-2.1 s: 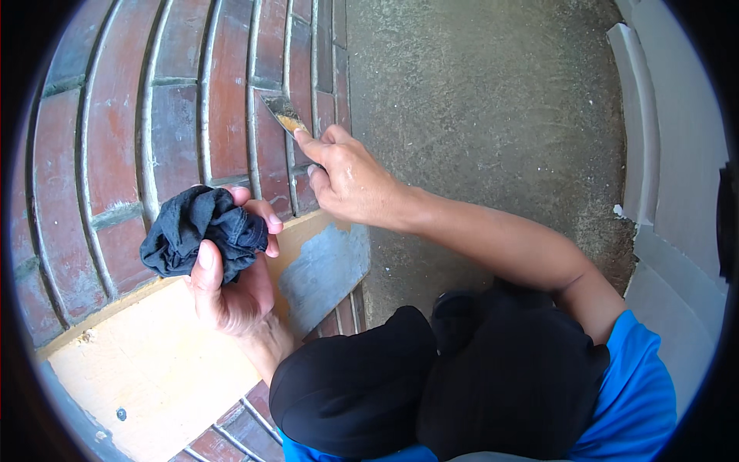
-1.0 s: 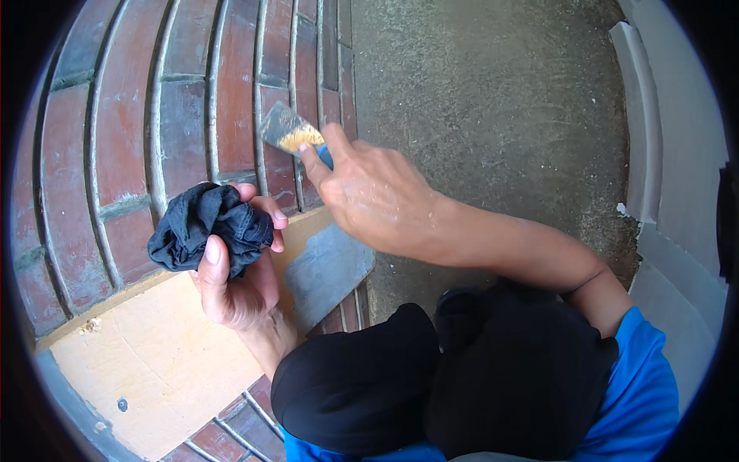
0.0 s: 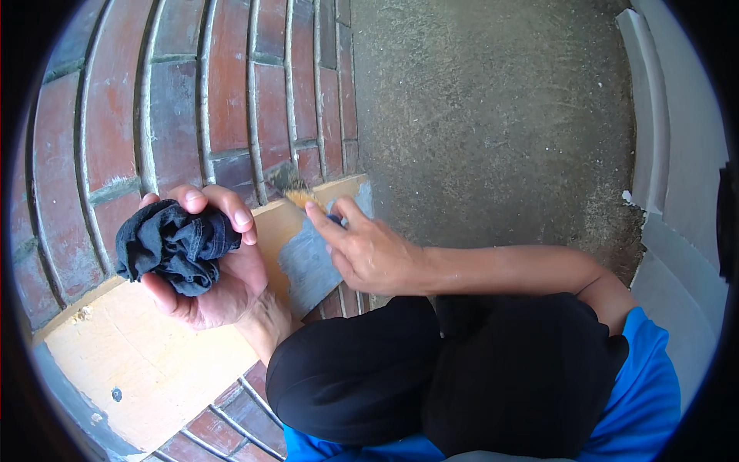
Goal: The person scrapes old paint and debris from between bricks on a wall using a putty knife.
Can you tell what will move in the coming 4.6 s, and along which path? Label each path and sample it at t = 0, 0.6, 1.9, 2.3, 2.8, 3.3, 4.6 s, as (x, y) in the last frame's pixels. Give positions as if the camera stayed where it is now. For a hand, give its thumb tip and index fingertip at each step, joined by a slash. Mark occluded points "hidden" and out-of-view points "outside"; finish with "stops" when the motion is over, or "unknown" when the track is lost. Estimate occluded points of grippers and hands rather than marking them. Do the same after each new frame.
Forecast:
blue-handled putty knife: (312, 206) (346, 200) (386, 175) (384, 163) (382, 166) (375, 168) (388, 172)
crumpled dark rag: (174, 244) (176, 241) (179, 234) (184, 229) (182, 230) (183, 227) (182, 233)
left hand: (137, 290)/(146, 187) (139, 291)/(149, 183) (141, 280)/(159, 180) (143, 275)/(163, 178) (142, 274)/(163, 178) (144, 270)/(163, 169) (145, 276)/(164, 177)
right hand: (336, 249)/(315, 207) (364, 234)/(346, 202) (395, 186)/(390, 163) (389, 171)/(386, 153) (387, 172)/(383, 153) (384, 177)/(378, 159) (393, 188)/(378, 175)

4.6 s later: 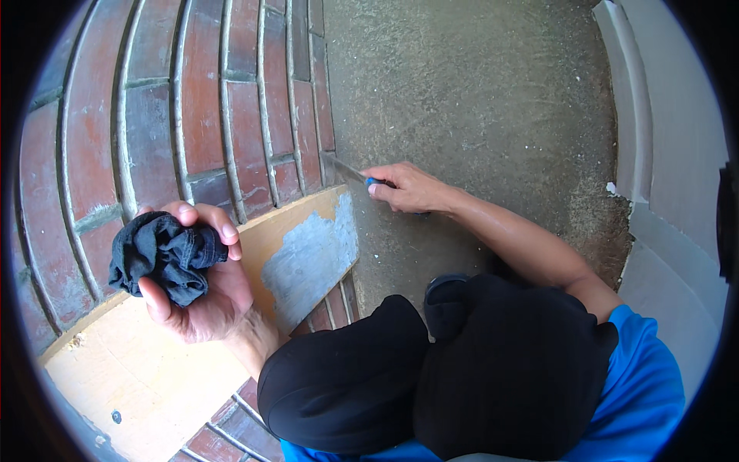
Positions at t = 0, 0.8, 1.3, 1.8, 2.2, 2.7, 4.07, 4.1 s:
blue-handled putty knife: (367, 180) (342, 134) (341, 96) (348, 63) (339, 63) (339, 62) (348, 122) (349, 121)
crumpled dark rag: (165, 255) (160, 257) (165, 242) (174, 233) (167, 234) (167, 237) (178, 229) (180, 229)
left hand: (133, 298)/(145, 201) (133, 293)/(143, 204) (134, 279)/(149, 192) (141, 267)/(158, 179) (132, 266)/(149, 179) (139, 269)/(155, 186) (140, 266)/(159, 182) (145, 259)/(166, 175)
right hand: (373, 196)/(358, 184) (352, 151)/(343, 125) (346, 111)/(338, 88) (353, 77)/(349, 61) (345, 77)/(337, 59) (343, 70)/(336, 51) (349, 147)/(344, 125) (349, 133)/(347, 114)

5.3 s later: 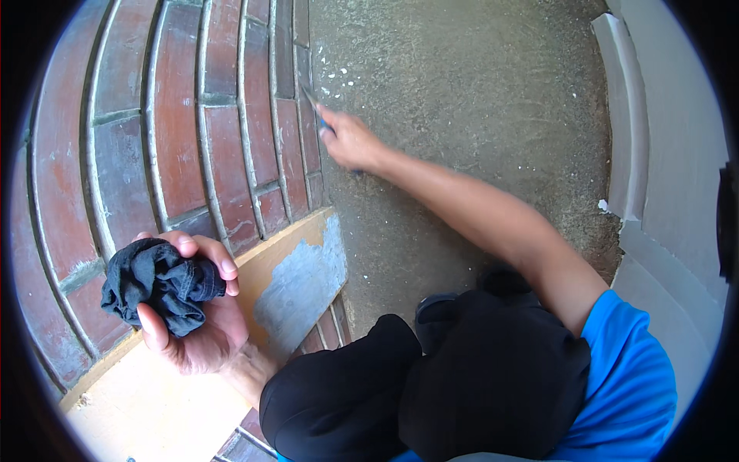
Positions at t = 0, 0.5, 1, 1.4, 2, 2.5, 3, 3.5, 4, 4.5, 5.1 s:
blue-handled putty knife: (320, 119) (337, 136) (324, 118) (346, 202) (337, 175) (337, 177) (328, 116) (324, 79) (301, 126) (291, 70) (300, 110)
crumpled dark rag: (161, 284) (172, 270) (169, 274) (169, 275) (170, 270) (170, 273) (171, 272) (173, 270) (174, 270) (168, 270) (175, 260)
left hand: (131, 317)/(144, 224) (141, 301)/(158, 212) (144, 302)/(162, 220) stops
right hand: (323, 130)/(319, 102) (337, 148)/(334, 125) (323, 134)/(322, 109) (357, 219)/(343, 190) (347, 202)/(337, 172) (352, 210)/(337, 176) (342, 147)/(329, 112) (331, 111)/(328, 83) (315, 156)/(306, 122) (302, 92)/(294, 64) (312, 135)/(301, 103)

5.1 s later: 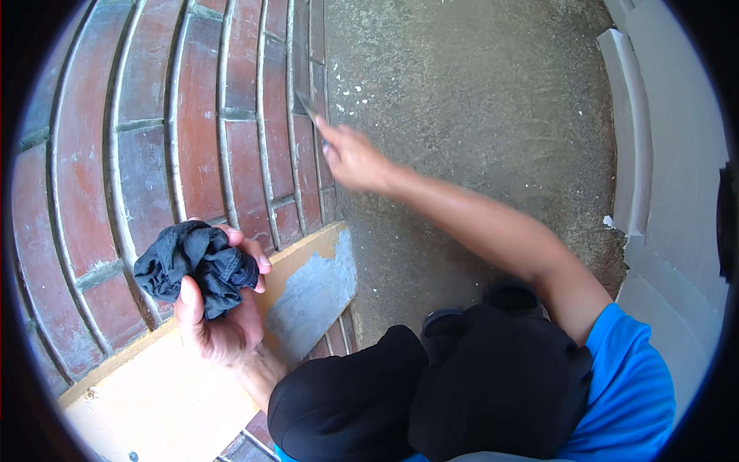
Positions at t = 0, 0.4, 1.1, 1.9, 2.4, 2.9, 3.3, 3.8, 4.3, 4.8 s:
blue-handled putty knife: (318, 122) (324, 191) (387, 233) (376, 225) (375, 225) (377, 223) (374, 220) (382, 219) (379, 211) (409, 234)
crumpled dark rag: (194, 268) (209, 268) (237, 243) (234, 251) (231, 250) (235, 250) (234, 252) (235, 251) (236, 249) (236, 245)
left hand: (178, 287)/(195, 219) (195, 287)/(218, 225) (231, 244)/(248, 201) (222, 255)/(239, 207) stops
right hand: (329, 148)/(318, 116) (348, 223)/(331, 184) (396, 250)/(379, 218) (386, 233)/(370, 220) (387, 233)/(379, 223) (389, 230)/(383, 220) (386, 229)/(383, 219) (401, 234)/(389, 215) (394, 228)/(392, 212) (424, 258)/(419, 234)

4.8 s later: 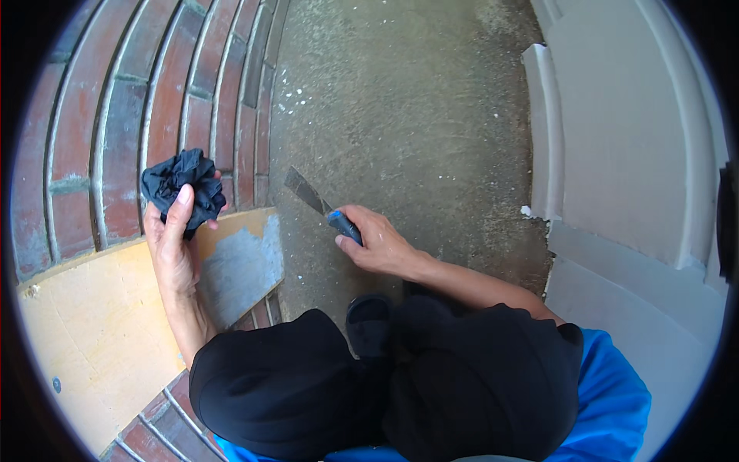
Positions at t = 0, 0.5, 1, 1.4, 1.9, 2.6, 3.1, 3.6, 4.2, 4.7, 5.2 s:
blue-handled putty knife: (329, 214) (414, 193) (421, 155) (441, 149) (482, 176) (472, 111) (414, 4) outside hidden outside outside
crumpled dark rag: (184, 189) (193, 182) (195, 188) (202, 166) (314, 105) (228, 97) outside outside outside outside outside
left hand: (184, 185)/(195, 162) (195, 175)/(201, 158) (199, 183)/(202, 169) (209, 159)/(210, 148) (329, 103)/(339, 85) (240, 93)/(253, 77) outside outside outside outside outside
right hand: (342, 236)/(339, 214) (414, 231)/(411, 202) (419, 198)/(416, 171) (444, 199)/(441, 158) (481, 225)/(489, 174) (466, 160)/(468, 123) (427, 40)/(419, 10) (491, 8)/outside unknown

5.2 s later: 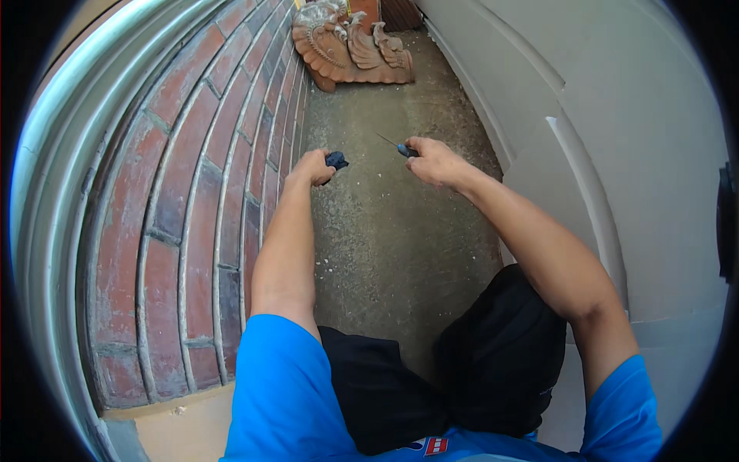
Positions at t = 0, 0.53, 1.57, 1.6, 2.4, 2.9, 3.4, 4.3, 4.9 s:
blue-handled putty knife: (400, 147) (382, 220) (320, 291) (316, 292) (310, 276) (311, 281) (309, 264) stops
crumpled dark rag: (335, 162) (309, 157) (305, 178) (306, 178) (307, 180) (296, 177) (302, 166) stops
left hand: (330, 170)/(327, 154) (304, 164)/(302, 149) (320, 167)/(322, 165) (319, 168)/(321, 165) (318, 170)/(324, 167) (304, 171)/(303, 160) (304, 170)/(300, 156) (309, 171)/(304, 157) (311, 168)/(307, 153)
right hand: (416, 163)/(411, 160) (401, 221)/(405, 224) (320, 300)/(324, 290) (317, 305)/(322, 296) (311, 290)/(315, 278) (311, 294)/(314, 281) (311, 282)/(316, 264) stops

